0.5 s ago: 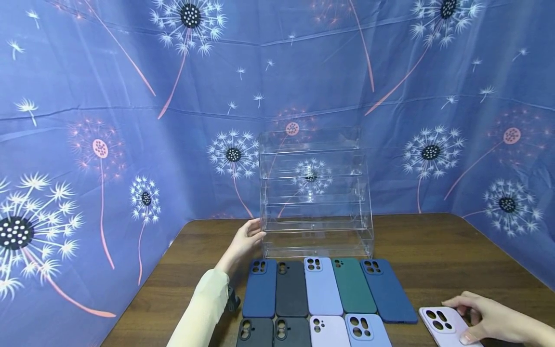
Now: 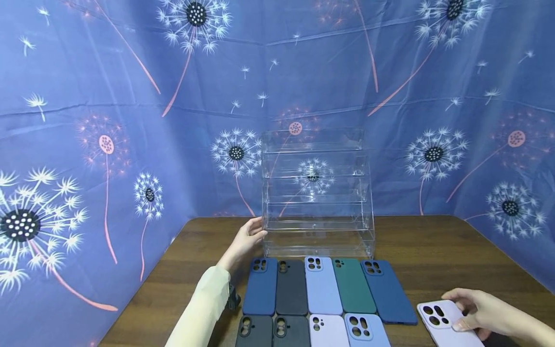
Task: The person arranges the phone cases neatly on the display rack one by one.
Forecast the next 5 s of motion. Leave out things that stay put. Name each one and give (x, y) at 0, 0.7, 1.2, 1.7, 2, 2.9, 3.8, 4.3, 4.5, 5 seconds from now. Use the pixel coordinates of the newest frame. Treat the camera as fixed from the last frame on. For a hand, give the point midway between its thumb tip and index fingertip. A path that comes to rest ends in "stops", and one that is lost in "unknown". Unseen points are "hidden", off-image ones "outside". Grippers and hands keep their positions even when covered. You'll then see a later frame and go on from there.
lilac phone case with large camera cutouts: hidden (451, 313) (438, 300) (431, 277) (425, 258) (404, 190) (379, 139) (373, 129) (369, 127) (356, 117)

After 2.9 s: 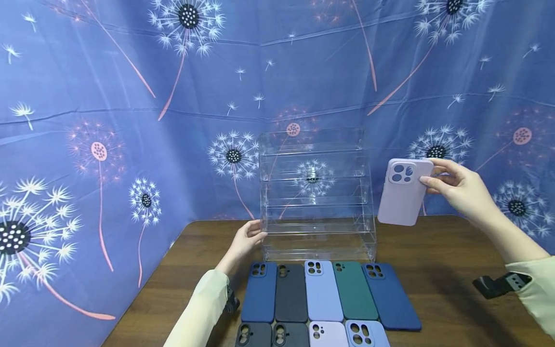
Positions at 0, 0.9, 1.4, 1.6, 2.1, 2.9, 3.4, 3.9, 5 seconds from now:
lilac phone case with large camera cutouts: (404, 192) (377, 139) (371, 129) (367, 127) (354, 117) (339, 114) (331, 120) stops
right hand: (432, 169) (403, 118) (394, 110) (390, 109) (378, 102) (361, 100) (353, 106) (349, 105) (346, 116)

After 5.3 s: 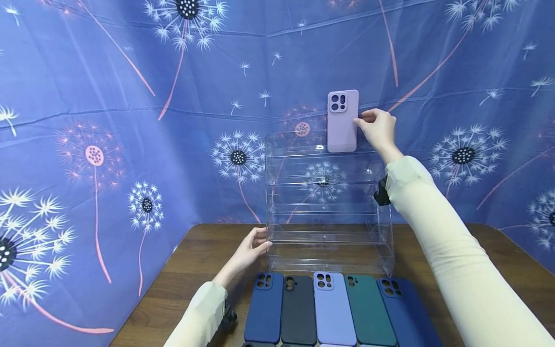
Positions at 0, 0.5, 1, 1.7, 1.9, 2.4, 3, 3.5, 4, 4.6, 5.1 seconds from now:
right hand: (366, 114) (379, 112) (385, 118) (387, 147) (383, 160) (385, 195) (397, 243) (399, 293) (404, 342) outside outside

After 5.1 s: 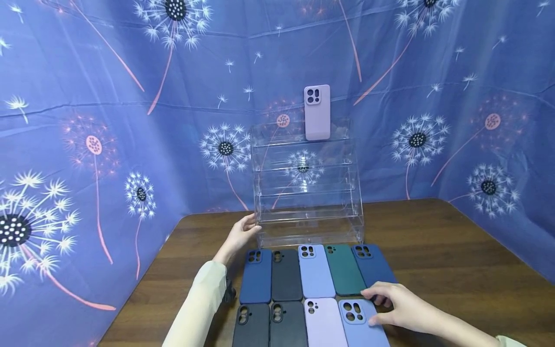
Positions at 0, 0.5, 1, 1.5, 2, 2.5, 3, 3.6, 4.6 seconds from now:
light blue phone case with large camera cutouts: (364, 328) (366, 331) (365, 331) (366, 326) (366, 315) (365, 307) (366, 303) (366, 279) (350, 235)
right hand: (372, 311) (374, 318) (375, 322) (378, 315) (376, 289) (377, 278) (380, 269) (384, 248) (369, 207)

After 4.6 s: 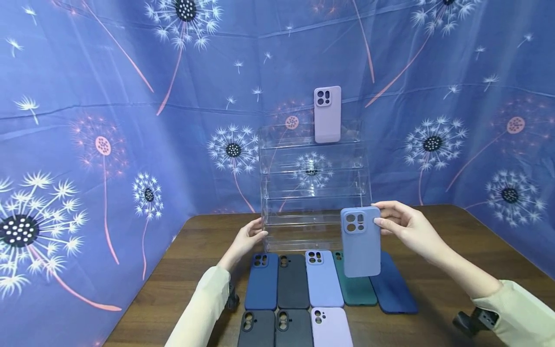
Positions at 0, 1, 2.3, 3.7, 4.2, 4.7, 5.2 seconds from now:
light blue phone case with large camera cutouts: (361, 242) (353, 191) (336, 138) (308, 109) (301, 110) (297, 117) (296, 116)
right hand: (381, 214) (375, 167) (358, 112) (328, 86) (319, 89) (312, 95) (311, 106)

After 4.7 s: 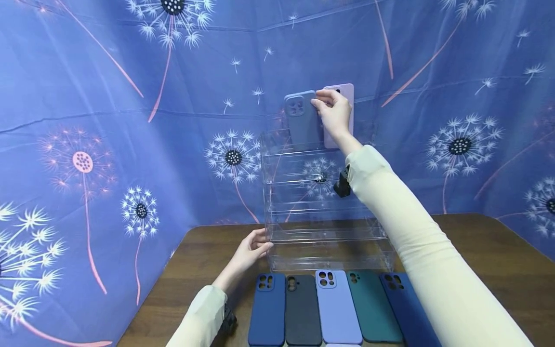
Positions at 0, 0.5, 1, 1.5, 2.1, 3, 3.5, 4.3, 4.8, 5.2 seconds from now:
right hand: (320, 94) (319, 107) (314, 119) (316, 121) (321, 122) (347, 129) (365, 146) (375, 200) (375, 250) (362, 303)

